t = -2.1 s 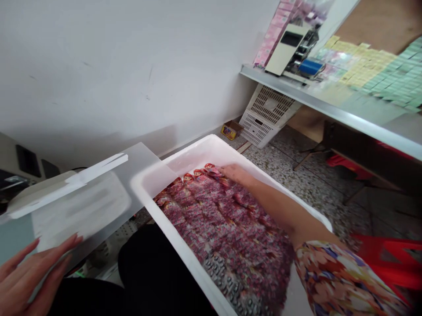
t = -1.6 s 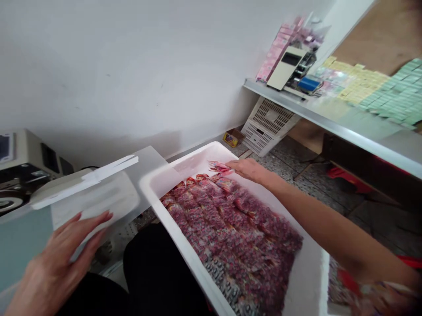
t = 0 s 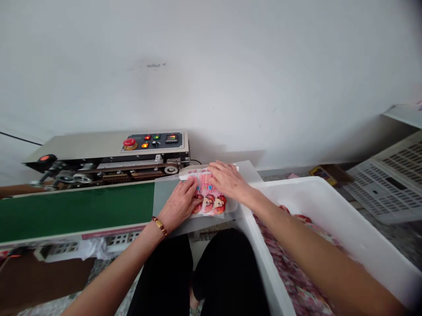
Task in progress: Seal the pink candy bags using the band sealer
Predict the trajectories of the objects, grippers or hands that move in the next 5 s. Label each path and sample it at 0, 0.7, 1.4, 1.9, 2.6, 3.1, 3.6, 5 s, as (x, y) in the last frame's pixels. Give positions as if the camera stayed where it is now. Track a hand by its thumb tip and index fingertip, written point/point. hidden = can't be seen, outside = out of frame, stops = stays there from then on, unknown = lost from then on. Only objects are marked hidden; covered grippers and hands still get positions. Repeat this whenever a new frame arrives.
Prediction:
pink candy bag: (196, 197) (148, 189) (52, 206) (52, 206) hidden hidden hidden hidden
pink candy bag: hidden (189, 196) (144, 189) (70, 207) hidden hidden hidden hidden
pink candy bag: hidden hidden hidden (187, 195) (130, 199) (130, 199) (130, 199) hidden
pink candy bag: hidden hidden hidden hidden (185, 196) (161, 196) (94, 203) hidden
left hand: (199, 200)/(200, 184) (164, 194)/(165, 185) (160, 192)/(164, 184) (190, 196)/(193, 185) (171, 194)/(177, 185) (161, 197)/(166, 186) (201, 199)/(205, 186) (185, 202)/(189, 185)
right hand: (211, 177)/(207, 172) (193, 188)/(190, 182) (191, 190)/(190, 187) (210, 184)/(205, 183) (189, 187)/(185, 184) (199, 189)/(197, 186) (216, 183)/(209, 179) (188, 175)/(184, 179)

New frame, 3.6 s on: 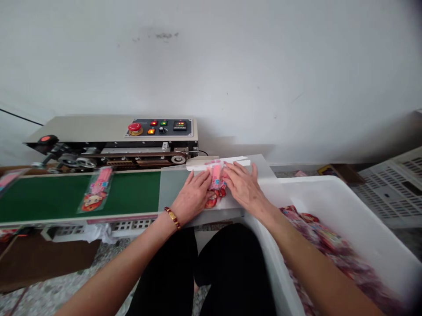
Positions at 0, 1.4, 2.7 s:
first stack of pink candy bags: (216, 184) (211, 192) (209, 188)
pink candy bag: hidden (190, 192) (158, 185)
left hand: (210, 191)/(214, 179) (192, 193)/(196, 177) (164, 188)/(168, 176)
right hand: (226, 176)/(219, 172) (196, 165)/(191, 169) (199, 179)/(195, 176)

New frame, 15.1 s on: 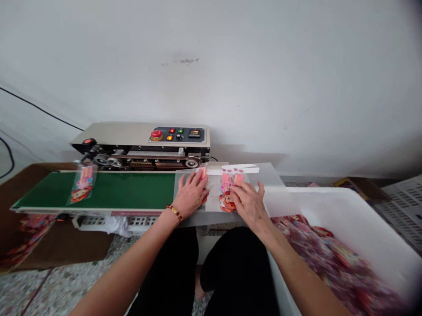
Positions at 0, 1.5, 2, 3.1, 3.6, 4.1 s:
pink candy bag: (202, 186) (55, 185) hidden hidden hidden hidden
pink candy bag: (226, 191) (148, 185) (148, 185) hidden hidden hidden
second stack of pink candy bags: hidden hidden hidden hidden (298, 223) (274, 217)
right hand: (234, 191)/(228, 189) (215, 186)/(207, 181) (214, 166)/(208, 170) (354, 271)/(342, 262) (301, 234)/(293, 221) (282, 225)/(273, 208)

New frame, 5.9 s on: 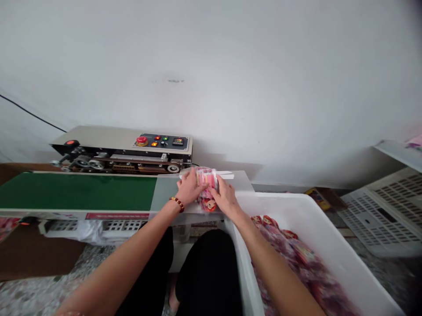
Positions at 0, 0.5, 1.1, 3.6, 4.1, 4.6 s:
left hand: (207, 183)/(196, 168) (197, 188)/(198, 176) (197, 190)/(195, 175) unknown

